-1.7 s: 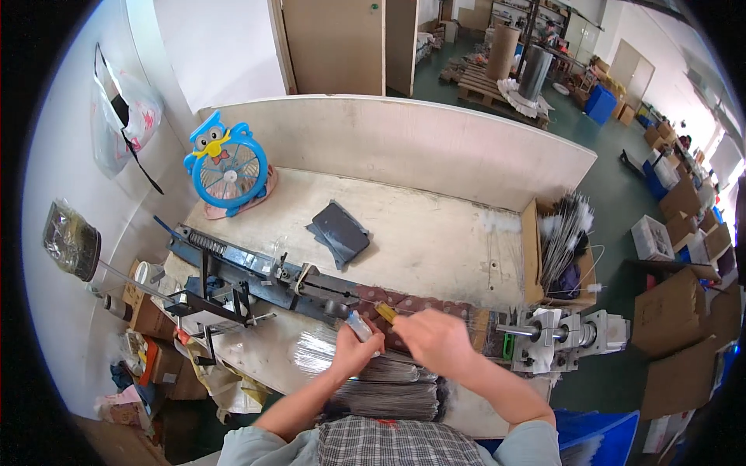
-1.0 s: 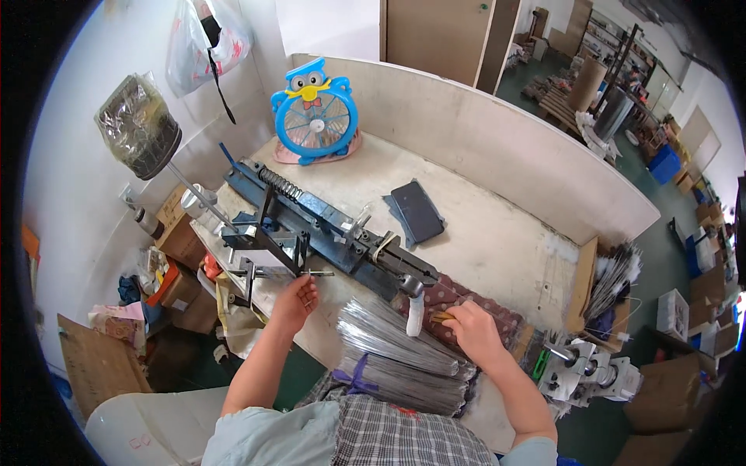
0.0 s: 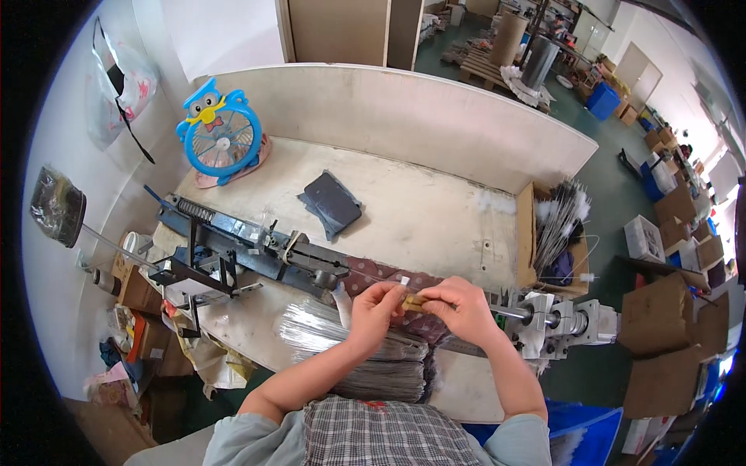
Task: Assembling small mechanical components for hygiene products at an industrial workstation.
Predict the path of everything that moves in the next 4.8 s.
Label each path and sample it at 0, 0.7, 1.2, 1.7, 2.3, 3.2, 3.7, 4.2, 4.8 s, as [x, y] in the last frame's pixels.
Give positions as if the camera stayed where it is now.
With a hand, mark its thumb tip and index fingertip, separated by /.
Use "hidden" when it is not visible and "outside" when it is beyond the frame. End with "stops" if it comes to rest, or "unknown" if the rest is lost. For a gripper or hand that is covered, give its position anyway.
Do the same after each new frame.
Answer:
brass bristle guide: [414, 303] [379, 281] [378, 279] [378, 275] [369, 271] [373, 268] [373, 269] [378, 277] [369, 287]
white bristle tuft: [404, 281] [361, 274] [362, 273] [365, 274] [362, 277] [362, 275] [363, 275] [374, 279] [374, 279]
left hand: [398, 288]/[403, 292] [362, 282]/[377, 291] [352, 277]/[368, 279] [371, 282]/[370, 280] [362, 278]/[365, 286] [366, 281]/[366, 280] [357, 278]/[364, 278] [326, 278]/[366, 280] [262, 302]/[267, 294]
right hand: [427, 306]/[425, 294] [382, 275]/[384, 273] [374, 283]/[376, 266] [391, 290]/[387, 277] [380, 288]/[377, 273] [383, 287]/[383, 275] [381, 287]/[382, 273] [403, 298]/[399, 290] [413, 336]/[411, 328]

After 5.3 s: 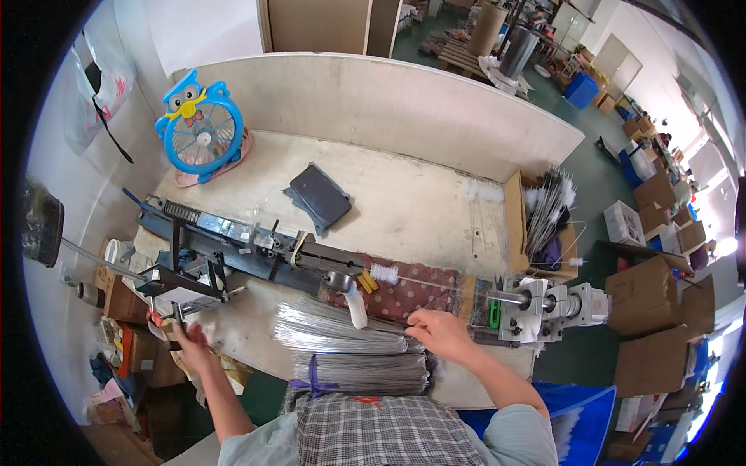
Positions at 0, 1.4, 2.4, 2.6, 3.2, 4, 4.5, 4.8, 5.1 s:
thin metal brush wire: hidden hidden [399, 323] [390, 322] [470, 276] [388, 277] [435, 283] [413, 276] [398, 276]
left hand: [174, 324]/[184, 324] [471, 298]/[476, 283] [365, 319]/[368, 310] [347, 320]/[349, 311] [459, 268]/[465, 264] [370, 295]/[376, 284] [362, 298]/[352, 318] [357, 297]/[356, 298] [362, 303]/[356, 300]
right hand: [411, 330]/[415, 328] [435, 339]/[425, 325] [429, 345]/[432, 337] [426, 349]/[429, 340] [487, 280]/[482, 271] [403, 282]/[402, 277] [359, 270]/[361, 268] [376, 269]/[375, 263] [379, 306]/[377, 292]

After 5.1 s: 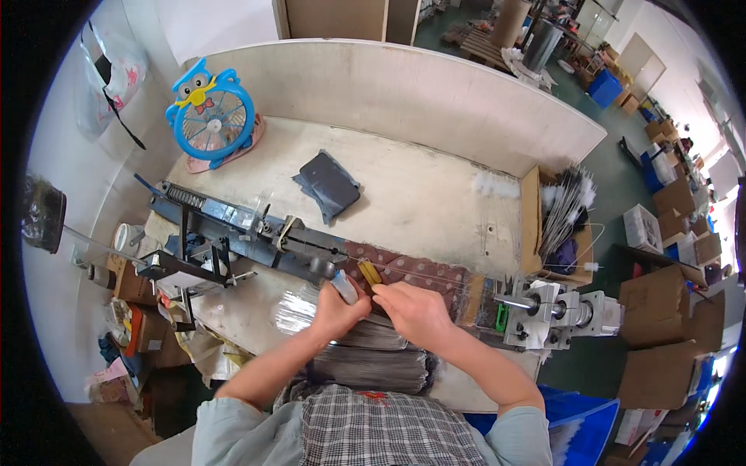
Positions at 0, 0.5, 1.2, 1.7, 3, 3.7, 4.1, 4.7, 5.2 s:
brass bristle guide: [369, 274] [376, 281] [414, 261] [426, 296] [384, 264] [371, 258] [377, 261] stops
white bristle tuft: hidden hidden [350, 293] [412, 272] [354, 264] stops
left hand: [366, 295]/[360, 292] [239, 282]/[250, 284] [357, 299]/[363, 302] [407, 274]/[414, 277] [351, 262]/[372, 262] [366, 269]/[371, 263] [363, 266]/[372, 264] [370, 267]/[373, 264] [372, 269]/[374, 265]
right hand: [381, 300]/[380, 286] [388, 287]/[393, 282] [427, 268]/[422, 256] [439, 296]/[436, 282] [378, 270]/[384, 249] [385, 276]/[379, 262] [383, 275]/[383, 257] [389, 276]/[388, 262] [389, 277]/[388, 261]

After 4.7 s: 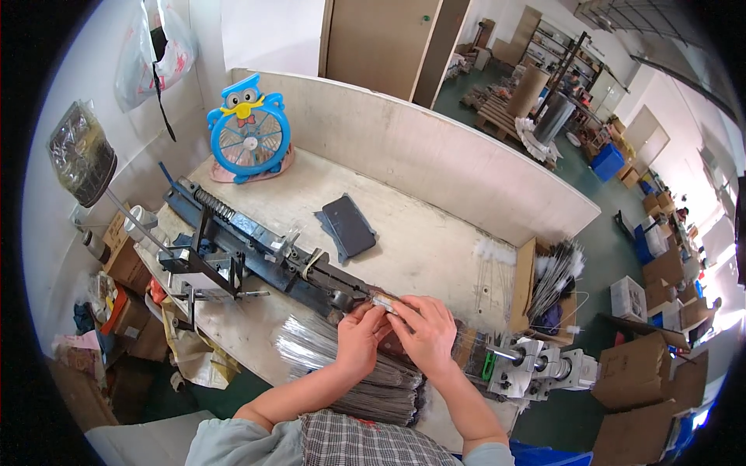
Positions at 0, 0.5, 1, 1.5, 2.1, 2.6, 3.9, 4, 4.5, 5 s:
white-wrapped clamp lever: [358, 326] [358, 326] [358, 326] [358, 326] [358, 326] [358, 326] [322, 309] [323, 311] [316, 306] [316, 306]
brass bristle guide: [386, 297] [385, 299] [385, 297] [388, 304] [379, 313] stops
thin metal brush wire: [440, 326] [440, 326] [440, 326] [440, 326] [440, 326] [440, 326] [440, 326] [440, 326] [418, 323] hidden
thin metal brush wire: hidden hidden hidden hidden hidden hidden [478, 292] [488, 279] [492, 286] [432, 315]
white bristle tuft: [384, 303] [381, 303] [380, 303] [401, 312] [401, 312] [401, 312] [401, 312] [401, 312] [391, 318] hidden
left hand: [379, 307]/[381, 305] [381, 309]/[382, 306] [381, 309]/[382, 304] [343, 299]/[380, 304] [235, 299]/[249, 299] [180, 308]/[192, 311] [307, 294]/[322, 328] [306, 302]/[324, 336] [461, 335]/[462, 332] [400, 349]/[410, 340]
right hand: [395, 317]/[397, 304] [395, 318]/[397, 304] [396, 316]/[396, 303] [408, 329]/[410, 321] [410, 362]/[407, 354] [422, 372]/[420, 370] [510, 337]/[510, 330] [507, 335]/[508, 326] [494, 335]/[499, 327] [465, 336]/[467, 330]

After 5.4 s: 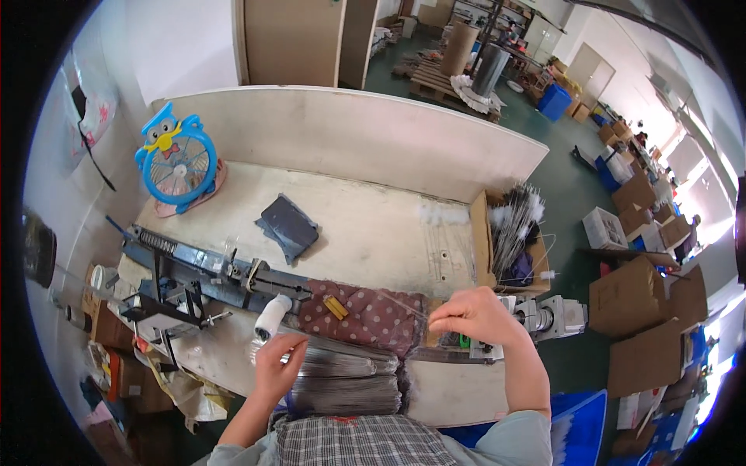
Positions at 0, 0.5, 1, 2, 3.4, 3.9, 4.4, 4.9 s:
white-wrapped clamp lever: [272, 317] [272, 317] [283, 316] [319, 326] hidden hidden hidden hidden
brass bristle guide: [336, 308] [336, 308] [339, 312] [344, 318] [354, 284] [348, 299] [336, 291] [334, 292]
thin metal brush wire: [394, 301] [378, 295] [401, 305] stops
left hand: [302, 346]/[304, 339] [329, 351]/[333, 343] [288, 319]/[300, 319] [287, 318]/[282, 313] [336, 301]/[343, 303] [319, 294]/[346, 299] [331, 300]/[337, 302] [333, 303]/[336, 302]
right hand: [436, 329]/[436, 322] [428, 312]/[426, 306] [328, 295]/[331, 295] [349, 325]/[350, 313] [367, 290]/[370, 285] [351, 298]/[354, 289] [348, 305]/[343, 292] [351, 309]/[346, 295]

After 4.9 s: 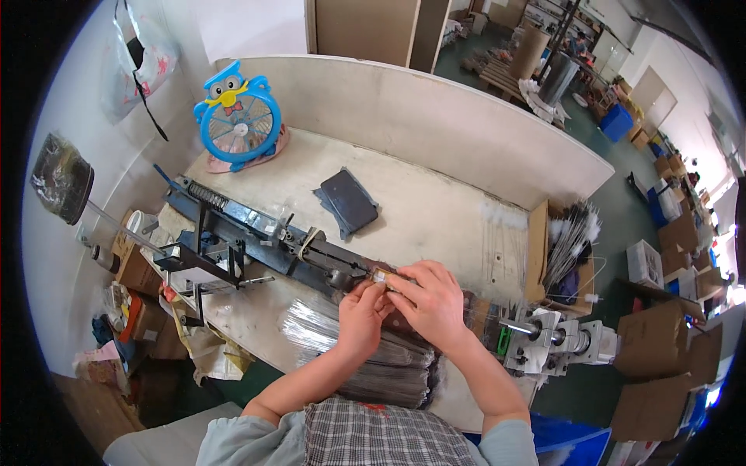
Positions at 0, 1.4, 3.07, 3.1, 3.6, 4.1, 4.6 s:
white-wrapped clamp lever: hidden hidden [373, 308] [356, 300] [322, 286] stops
brass bristle guide: [382, 275] [391, 279] [384, 292] stops
thin metal brush wire: [443, 303] [443, 303] [443, 303] [443, 303] [443, 303] [417, 295] hidden
thin metal brush wire: hidden hidden hidden hidden [499, 250] [464, 258] [375, 273]
white bristle tuft: [381, 278] [399, 288] [399, 288] [399, 288] [399, 288] [397, 290] hidden
left hand: [378, 285]/[381, 285] [343, 278]/[384, 282] [362, 290]/[375, 297] [350, 282]/[370, 294] [469, 331]/[471, 323] [463, 302]/[461, 298] [399, 330]/[403, 321]
right hand: [396, 295]/[395, 279] [414, 301]/[414, 294] [435, 351]/[430, 340] [434, 351]/[430, 339] [524, 300]/[523, 288] [491, 304]/[492, 299] [401, 290]/[401, 284]

